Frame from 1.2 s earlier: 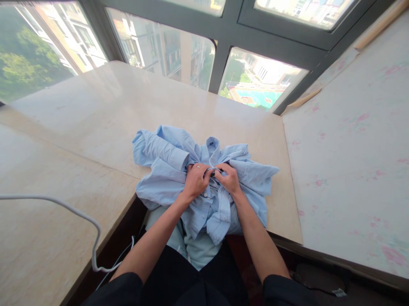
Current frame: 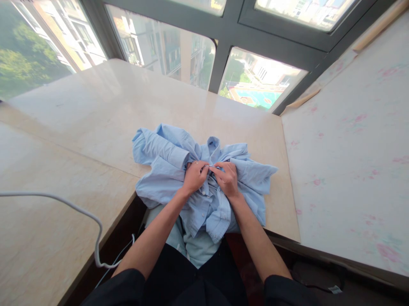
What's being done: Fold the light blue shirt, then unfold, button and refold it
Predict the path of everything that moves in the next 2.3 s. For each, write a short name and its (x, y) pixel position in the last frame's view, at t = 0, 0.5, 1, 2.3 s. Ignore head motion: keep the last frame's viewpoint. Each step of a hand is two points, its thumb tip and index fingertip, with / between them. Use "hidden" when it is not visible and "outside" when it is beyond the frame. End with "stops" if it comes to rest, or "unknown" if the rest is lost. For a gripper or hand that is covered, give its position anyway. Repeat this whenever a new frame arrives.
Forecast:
left hand: (207, 167)/(211, 167) (208, 166)/(212, 170) (201, 166)/(206, 167) (160, 136)/(158, 135)
right hand: (215, 170)/(208, 169) (215, 168)/(210, 166) (228, 163)/(228, 157) (219, 173)/(226, 160)

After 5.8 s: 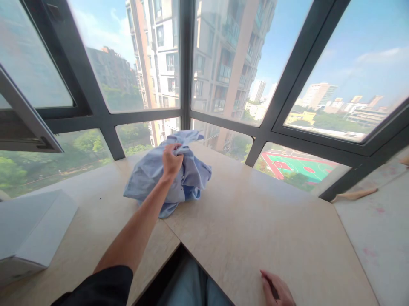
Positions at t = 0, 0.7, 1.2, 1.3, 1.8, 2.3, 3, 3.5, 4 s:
light blue shirt: (171, 174) (170, 188) stops
left hand: (179, 153)/(181, 149) (248, 260)/(254, 261) (248, 270)/(254, 275) (247, 270)/(254, 275) (247, 270)/(254, 275) (246, 271)/(253, 276) (243, 267)/(252, 271) stops

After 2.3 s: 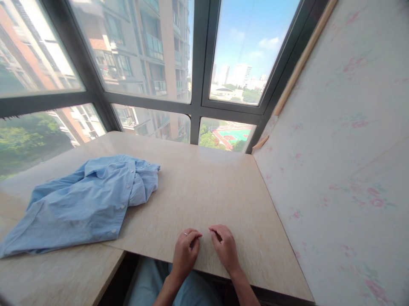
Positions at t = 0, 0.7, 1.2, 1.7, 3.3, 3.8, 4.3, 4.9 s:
light blue shirt: (88, 202) (88, 202) (88, 202) (88, 202) (94, 196) (151, 202) (212, 209) (209, 211)
left hand: (196, 238)/(202, 238) (192, 237)/(200, 235) (194, 234)/(201, 236) (194, 234)/(201, 236) (109, 191)/(110, 192) unknown
right hand: (213, 231)/(208, 230) (219, 228)/(214, 226) (223, 226)/(221, 222) (224, 226)/(223, 222) (214, 232)/(216, 227) (213, 233)/(213, 230) (215, 235)/(214, 235) (227, 229)/(225, 230)

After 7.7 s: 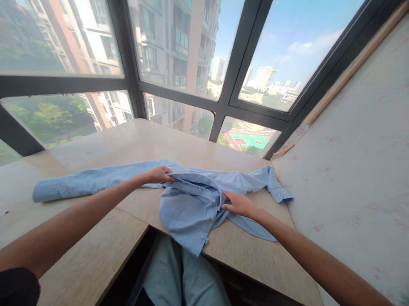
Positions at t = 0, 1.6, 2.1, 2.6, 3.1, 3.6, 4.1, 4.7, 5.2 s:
left hand: (175, 180)/(169, 182) (153, 175)/(140, 169) (148, 181)/(141, 180) (161, 210)/(146, 199) (161, 208)/(143, 206) (158, 202)/(157, 201) (176, 198)/(175, 197) (169, 220)/(157, 203) (154, 224)/(157, 219)
right hand: (223, 208)/(220, 193) (247, 197)/(251, 190) (249, 197)/(251, 192) (255, 196)/(255, 204) (256, 213)/(262, 221) (250, 206)/(254, 207) (238, 203)/(235, 205) (227, 195)/(228, 192) (225, 203)/(223, 208)

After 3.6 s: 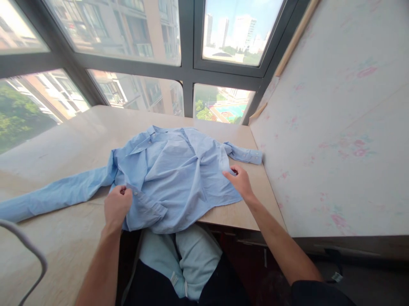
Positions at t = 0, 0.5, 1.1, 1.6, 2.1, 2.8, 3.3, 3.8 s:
light blue shirt: (176, 177) (172, 178) (172, 179) (169, 181) (167, 193) (167, 193) (172, 192) (175, 179)
left hand: (131, 188)/(131, 188) (145, 180)/(146, 180) (144, 202)/(131, 190) (130, 209)/(134, 204) (104, 248)/(102, 246) (120, 170)/(117, 165) (132, 158)/(129, 155) (113, 132)/(113, 135)
right hand: (223, 171)/(227, 171) (210, 171)/(210, 173) (205, 166)/(206, 164) (201, 174)/(201, 179) unknown

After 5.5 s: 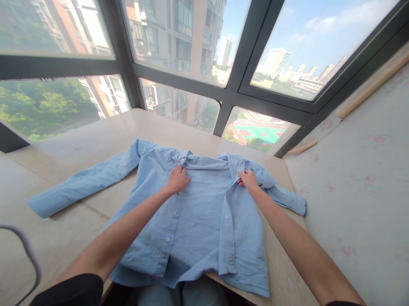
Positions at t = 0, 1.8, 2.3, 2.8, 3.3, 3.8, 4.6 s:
light blue shirt: (198, 212) (193, 201) (193, 208) stops
right hand: (237, 172)/(238, 169) (221, 141)/(222, 137) (237, 177)/(235, 164) (247, 148)/(244, 144) (240, 169)/(241, 169) (244, 178)/(241, 172) (253, 229)/(249, 227)

